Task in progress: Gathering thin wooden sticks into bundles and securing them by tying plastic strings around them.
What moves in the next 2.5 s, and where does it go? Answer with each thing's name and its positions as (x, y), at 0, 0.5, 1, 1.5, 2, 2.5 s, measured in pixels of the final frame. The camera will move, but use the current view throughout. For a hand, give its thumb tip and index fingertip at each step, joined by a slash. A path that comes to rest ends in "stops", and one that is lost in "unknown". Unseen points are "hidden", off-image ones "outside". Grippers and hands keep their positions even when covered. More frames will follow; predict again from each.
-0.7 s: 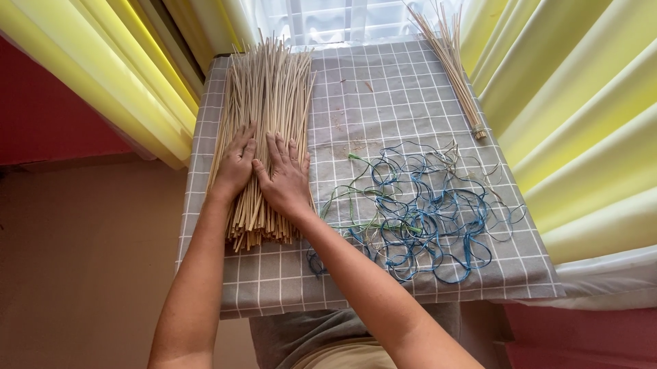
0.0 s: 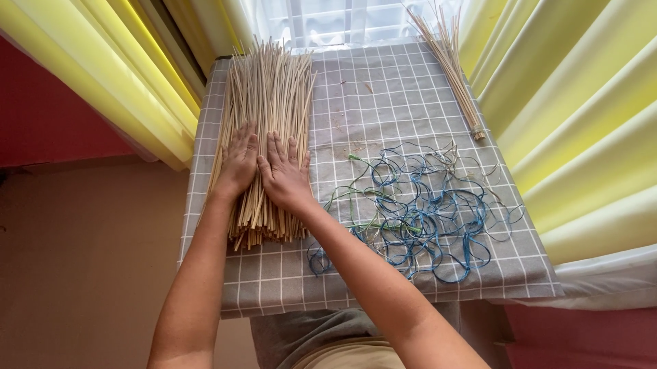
small tied bundle of sticks: (455, 75) (455, 75) (455, 75) (453, 72) (455, 74) (489, 63)
left hand: (257, 134)/(256, 117) (263, 142)/(263, 125) (318, 191)/(321, 184) (315, 189)/(313, 185) (316, 192)/(321, 186) (353, 194)/(367, 185)
right hand: (259, 157)/(268, 134) (272, 147)/(279, 126) (359, 97)/(342, 103) (468, 105)/(480, 106) (467, 118)/(483, 118) (512, 112)/(517, 113)

